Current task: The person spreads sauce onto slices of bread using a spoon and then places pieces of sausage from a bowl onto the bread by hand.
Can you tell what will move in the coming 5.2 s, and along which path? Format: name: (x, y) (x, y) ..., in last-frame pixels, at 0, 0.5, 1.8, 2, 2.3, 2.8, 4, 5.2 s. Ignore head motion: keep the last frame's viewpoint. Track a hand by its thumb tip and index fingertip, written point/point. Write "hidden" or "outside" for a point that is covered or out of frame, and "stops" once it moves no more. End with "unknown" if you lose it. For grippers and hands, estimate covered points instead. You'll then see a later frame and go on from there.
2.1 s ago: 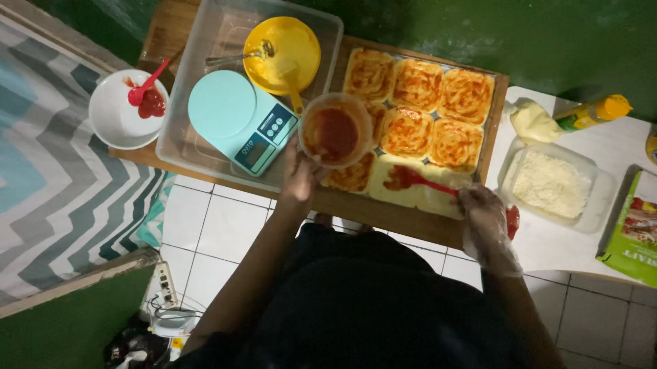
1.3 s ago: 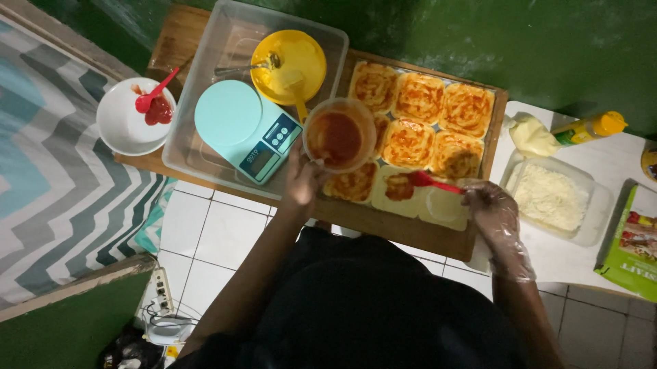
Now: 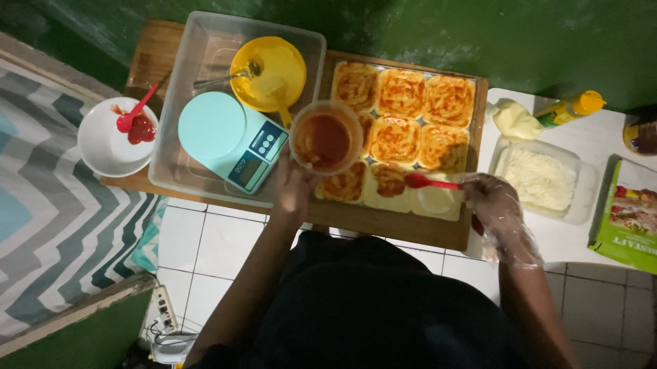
red plastic spoon: (432, 183) (433, 197) (422, 180) (422, 181) (419, 192) (412, 185) (424, 188) (402, 170)
left hand: (303, 167)/(292, 140) (312, 163)/(299, 140) (308, 175)/(295, 153) (316, 172)/(305, 146) (314, 166)/(302, 141) (311, 173)/(293, 147) (307, 168)/(290, 143) (306, 167)/(295, 148)
right hand: (472, 192)/(462, 186) (468, 200)/(460, 200) (466, 209)/(451, 198) (460, 194)/(451, 188) (456, 204)/(446, 202) (444, 193)/(435, 193) (459, 188)/(449, 191) (440, 174)/(435, 175)

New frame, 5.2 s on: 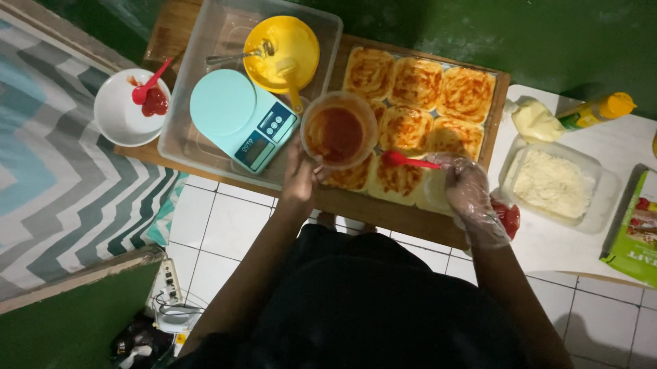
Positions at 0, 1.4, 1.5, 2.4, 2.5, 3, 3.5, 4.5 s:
clear plastic cup of red sauce: (339, 130) (350, 132) (353, 131) (361, 139) (364, 142) (369, 142) (355, 143) (343, 132)
red plastic spoon: (413, 162) (431, 181) (427, 183) (430, 154) (392, 158) (378, 167) (414, 169) (426, 200)
left hand: (313, 151)/(304, 131) (330, 157)/(316, 131) (332, 157)/(319, 130) (341, 169)/(327, 129) (342, 170)/(333, 130) (349, 168)/(331, 128) (337, 169)/(320, 131) (323, 159)/(302, 125)
right hand: (452, 169)/(447, 169) (467, 194)/(459, 190) (465, 192)/(459, 189) (477, 162)/(465, 156) (448, 164)/(429, 163) (421, 177)/(402, 169) (449, 194)/(438, 184) (462, 216)/(454, 208)

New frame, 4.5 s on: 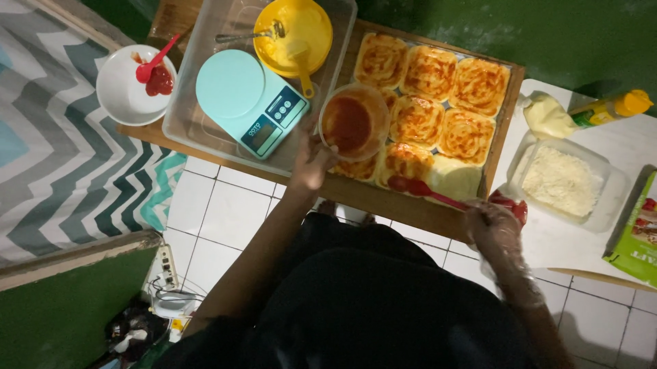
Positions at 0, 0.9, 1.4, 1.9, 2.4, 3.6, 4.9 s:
clear plastic cup of red sauce: (353, 122) (349, 122) (348, 120) (347, 123) (327, 122) (337, 119) (359, 119)
red plastic spoon: (433, 195) (423, 190) (438, 190) (427, 161) (417, 147) (439, 158) (444, 183)
left hand: (333, 149)/(312, 114) (326, 153)/(314, 114) (328, 148)/(311, 113) (322, 153)/(309, 115) (303, 155)/(293, 116) (314, 151)/(301, 112) (338, 142)/(325, 107)
right hand: (469, 212)/(461, 204) (460, 194)/(449, 189) (477, 195)/(469, 194) (464, 167)/(453, 160) (454, 144)/(443, 140) (473, 153)/(465, 150) (484, 182)/(475, 179)

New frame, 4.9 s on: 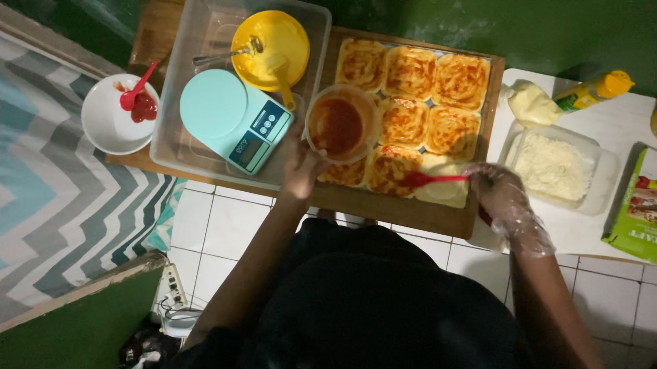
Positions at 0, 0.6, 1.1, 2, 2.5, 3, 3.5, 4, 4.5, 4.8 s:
clear plastic cup of red sauce: (342, 124) (353, 131) (410, 155) (419, 158) (390, 133) (392, 137) (385, 134) (380, 132) stops
red plastic spoon: (435, 179) (463, 181) (416, 155) (424, 180) (460, 193) (472, 194) (455, 201) (467, 196) (465, 189) (468, 204)
left hand: (323, 150)/(308, 116) (337, 156)/(319, 114) (380, 180)/(376, 132) (393, 178)/(379, 131) (371, 164)/(352, 119) (367, 164)/(353, 123) (362, 168)/(349, 122) (358, 159)/(343, 121) stops
right hand: (474, 175)/(466, 173) (507, 188)/(494, 179) (483, 174)/(463, 161) (460, 201)/(451, 189) (495, 231)/(488, 222) (502, 225)/(492, 219) (490, 229)/(483, 222) (502, 226)/(493, 217) (504, 211)/(496, 206) (506, 226)/(497, 217)

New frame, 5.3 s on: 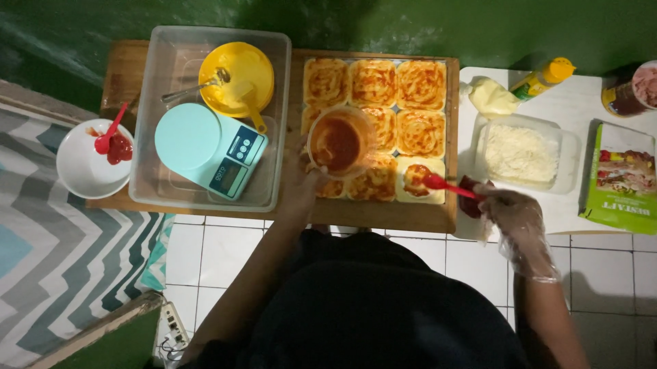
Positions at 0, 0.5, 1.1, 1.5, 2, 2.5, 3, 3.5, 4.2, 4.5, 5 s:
clear plastic cup of red sauce: (341, 141) (347, 143) (345, 142) (344, 143) (343, 139) (342, 139) (341, 139) (342, 139) (341, 143) (345, 143) (374, 153)
red plastic spoon: (449, 187) (448, 181) (435, 171) (427, 160) (429, 161) (438, 157) (450, 167) (435, 180) (423, 189) (435, 186) (431, 162)
left hand: (326, 171)/(309, 136) (327, 171)/(309, 138) (327, 170)/(310, 144) (328, 170)/(309, 139) (326, 169)/(309, 136) (326, 164)/(306, 135) (326, 163)/(307, 137) (325, 166)/(308, 137) (328, 166)/(310, 141) (330, 169)/(312, 139) (358, 177)/(339, 139)
right hand: (485, 203)/(479, 195) (483, 194)/(474, 189) (474, 180)/(465, 174) (469, 165)/(460, 162) (471, 161)/(460, 162) (480, 155)/(468, 159) (493, 163)/(480, 169) (474, 179)/(464, 181) (457, 198)/(450, 191) (469, 194)/(462, 188) (477, 171)/(469, 173)

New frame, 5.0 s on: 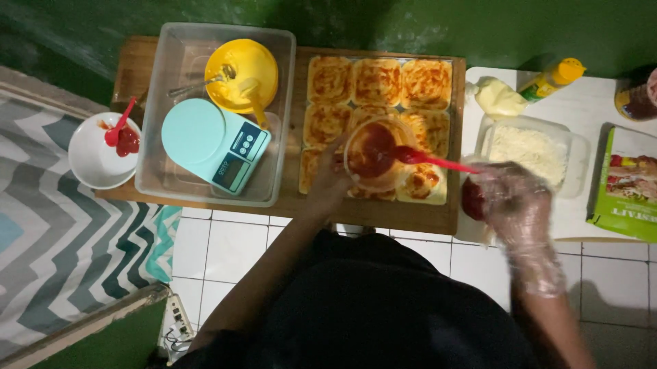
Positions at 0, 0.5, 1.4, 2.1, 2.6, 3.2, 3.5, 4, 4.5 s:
clear plastic cup of red sauce: (379, 152) (387, 153) (371, 144) (369, 146) (367, 145) (351, 138) (351, 138) (348, 136) (355, 135)
red plastic spoon: (436, 162) (387, 173) (439, 188) (445, 184) (439, 185) (455, 189) (456, 176) (463, 176) (460, 172)
left hand: (362, 175)/(343, 137) (364, 177)/(346, 134) (353, 170)/(334, 135) (352, 172)/(334, 136) (349, 170)/(333, 135) (335, 166)/(317, 135) (337, 165)/(319, 131) stops
right hand: (482, 172)/(474, 174) (443, 191)/(428, 175) (484, 223)/(471, 204) (479, 219)/(470, 207) (464, 211)/(460, 201) (491, 198)/(479, 195) (498, 189)/(489, 192) (506, 185)/(493, 184) (506, 182)/(489, 179)

